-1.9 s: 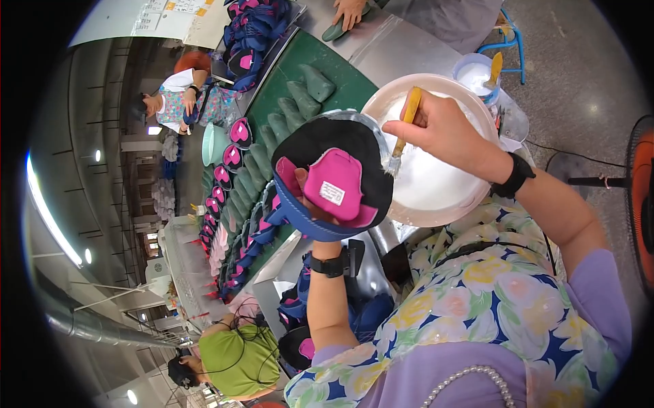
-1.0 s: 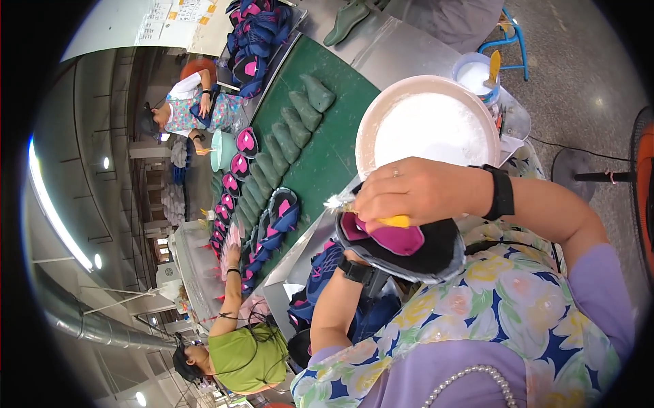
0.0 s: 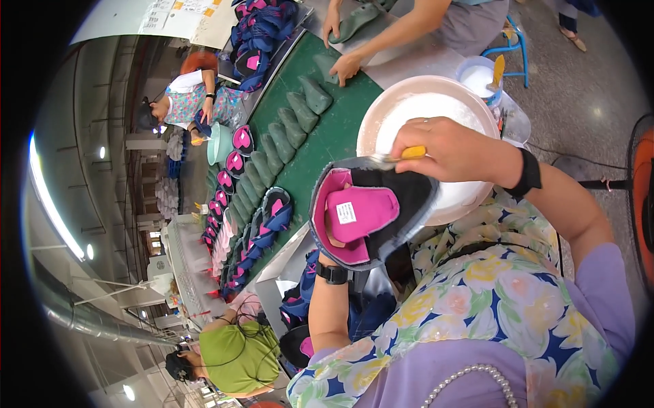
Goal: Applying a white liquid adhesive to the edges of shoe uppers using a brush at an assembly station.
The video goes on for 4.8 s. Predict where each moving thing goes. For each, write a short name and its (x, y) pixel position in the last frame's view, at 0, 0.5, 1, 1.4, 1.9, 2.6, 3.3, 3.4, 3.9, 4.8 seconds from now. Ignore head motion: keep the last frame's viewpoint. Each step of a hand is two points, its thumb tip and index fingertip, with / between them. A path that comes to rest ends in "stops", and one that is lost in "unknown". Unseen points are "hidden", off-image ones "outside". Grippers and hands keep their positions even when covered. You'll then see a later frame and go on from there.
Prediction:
yellow-handled glue brush: (396, 156) (408, 163) (451, 137) (462, 125) (412, 154) (432, 111) (418, 117) (417, 128) (415, 127) (437, 124)
navy shoe upper with pink lining: (370, 212) (347, 191) (294, 184) (283, 193) stops
navy shoe upper with pink lining: hidden hidden (338, 260) (338, 260) (341, 263) (315, 221) (341, 169) (342, 165) (352, 179) (366, 192)
left hand: (326, 211)/(339, 191) (312, 201)/(317, 179) (299, 194)/(297, 187) (297, 210)/(292, 203) (328, 246)/(320, 256) (292, 215)/(289, 199) (353, 176)/(350, 158) (358, 172)/(355, 154) (337, 177)/(332, 159) (340, 199)/(333, 181)
right hand: (402, 171)/(403, 156) (405, 180)/(411, 164) (453, 130)/(455, 123) (459, 114)/(462, 112) (407, 159)/(415, 148) (431, 116)/(435, 106) (405, 110)/(422, 109) (405, 120)/(420, 121) (413, 131)/(422, 125) (434, 135)/(439, 122)

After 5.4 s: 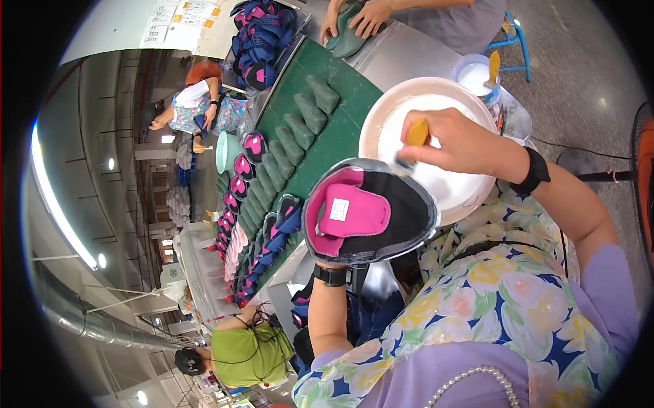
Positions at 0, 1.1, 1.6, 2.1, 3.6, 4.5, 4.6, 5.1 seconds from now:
yellow-handled glue brush: (412, 146) (413, 134) (455, 131) (445, 148) (431, 110) (412, 146) (411, 141) (385, 187)
navy shoe upper with pink lining: (369, 211) (329, 184) (304, 191) (292, 200) stops
navy shoe upper with pink lining: hidden (306, 295) (306, 295) (307, 300) (327, 223) (342, 160) (340, 169) (416, 212)
left hand: (340, 218)/(333, 201) (326, 198)/(313, 189) (313, 208)/(299, 205) (321, 289)/(314, 296) (300, 215)/(311, 200) (315, 172)/(333, 151) (317, 172)/(330, 155) (386, 182)/(395, 163)
right hand: (403, 155)/(415, 142) (405, 126)/(419, 129) (451, 116)/(459, 115) (440, 135)/(446, 133) (429, 117)/(434, 108) (398, 135)/(413, 139) (402, 134)/(414, 133) (387, 200)/(387, 187)

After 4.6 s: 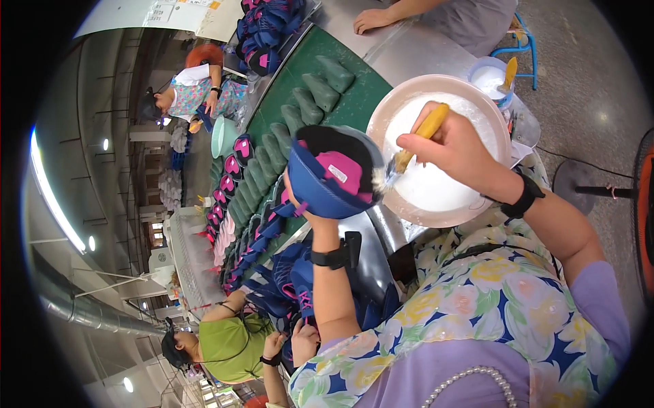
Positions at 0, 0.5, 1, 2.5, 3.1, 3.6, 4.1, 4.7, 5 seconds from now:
yellow-handled glue brush: (411, 149) (381, 197) (428, 127) (422, 185) (478, 117) (463, 116) (468, 138) (462, 119) (447, 151)
navy shoe upper with pink lining: (334, 171) (411, 222) (385, 199) (349, 170) (317, 162) (300, 182) stops
navy shoe upper with pink lining: hidden hidden hidden hidden hidden (356, 216) (364, 188) (380, 187) (384, 189)
left hand: (310, 171)/(325, 154) (381, 187)/(391, 167) (349, 196)/(358, 173) (312, 176)/(309, 161) (308, 180)/(302, 172) (299, 198)/(300, 191) (386, 199)/(375, 193) (375, 228)/(380, 220) (368, 206)/(378, 189)
right hand: (402, 142)/(414, 141) (382, 210)/(383, 197) (421, 132)/(431, 123) (422, 183)/(428, 168) (478, 110)/(480, 105) (461, 105)/(463, 102) (463, 133)/(466, 125) (455, 124)/(463, 117) (449, 163)/(450, 149)

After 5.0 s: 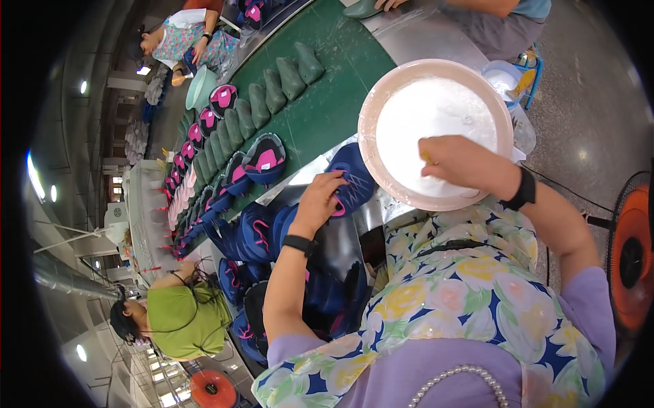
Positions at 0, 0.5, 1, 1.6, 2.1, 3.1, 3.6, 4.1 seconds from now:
yellow-handled glue brush: (426, 156) (401, 83) (432, 100) (445, 107) (408, 146) (422, 116) (439, 128) (463, 119)
navy shoe upper with pink lining: (348, 180) (336, 172) (338, 129) (347, 144) (413, 201) (413, 175) (408, 174) (387, 167)
left hand: (329, 195)/(342, 179) (280, 154)/(303, 136) (331, 135)/(349, 120) (317, 131)/(335, 118) (403, 166)/(420, 156) (408, 159)/(430, 166) (399, 150)/(424, 154) (379, 157)/(397, 159)
right hand: (425, 169)/(430, 156) (402, 86)/(409, 74) (420, 92)/(436, 92) (436, 107)/(443, 103) (423, 159)/(422, 141) (415, 131)/(413, 118) (436, 143)/(435, 136) (455, 122)/(456, 119)

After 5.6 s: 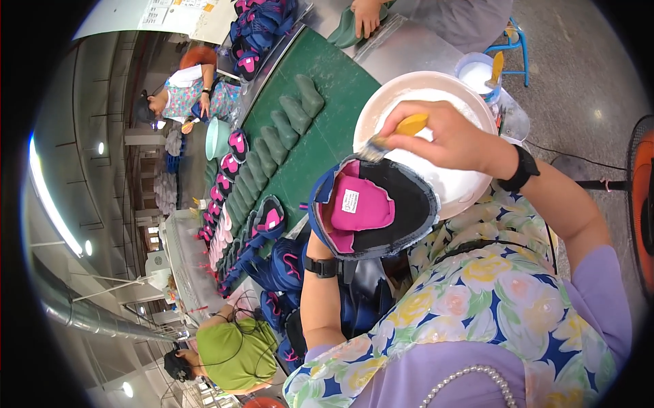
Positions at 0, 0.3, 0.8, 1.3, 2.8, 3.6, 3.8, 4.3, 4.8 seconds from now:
yellow-handled glue brush: (392, 138) (412, 130) (404, 187) (454, 121) (453, 130) (401, 111) (402, 101) (416, 129) (415, 126)
navy shoe upper with pink lining: (372, 207) (372, 202) (347, 176) (297, 171) (281, 196) stops
navy shoe upper with pink lining: hidden hidden hidden (345, 254) (358, 232) (355, 203) (355, 184) (349, 157) (362, 196)
left hand: (325, 188)/(338, 170) (317, 185)/(334, 166) (301, 181)/(298, 168) (298, 183)/(292, 176) (356, 246)/(358, 224) (297, 200)/(289, 182) (303, 179)/(292, 162) (318, 182)/(303, 167) (323, 182)/(335, 161)
right hand: (397, 142)/(398, 134) (410, 148)/(410, 140) (405, 187)/(404, 179) (457, 112)/(455, 111) (452, 127)/(452, 121) (404, 122)/(404, 109) (399, 118)/(412, 103) (403, 129)/(417, 127) (416, 139)/(415, 124)

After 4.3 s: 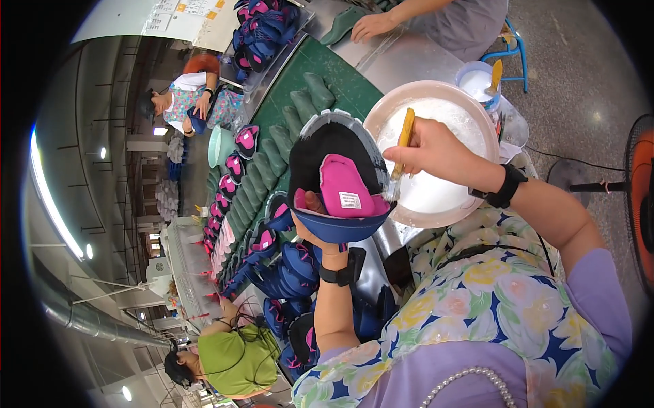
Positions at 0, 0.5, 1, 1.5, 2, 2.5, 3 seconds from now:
yellow-handled glue brush: (402, 153) (396, 155) (388, 157) (390, 150) (407, 201) (464, 131) (447, 120)
navy shoe upper with pink lining: (340, 177) (354, 215) (386, 206) (384, 211) (346, 186) (310, 176) (284, 186)
left hand: (311, 203)/(296, 188) (315, 203)/(326, 182) (368, 195)/(375, 176) (334, 199)/(348, 179) (306, 198)/(317, 178) (310, 186)/(307, 181) (319, 213)/(316, 207)
right hand: (387, 154)/(403, 150) (398, 167)/(396, 152) (385, 169)/(387, 154) (396, 164)/(395, 150) (412, 209)/(409, 198) (464, 135)/(462, 122) (446, 119)/(445, 113)

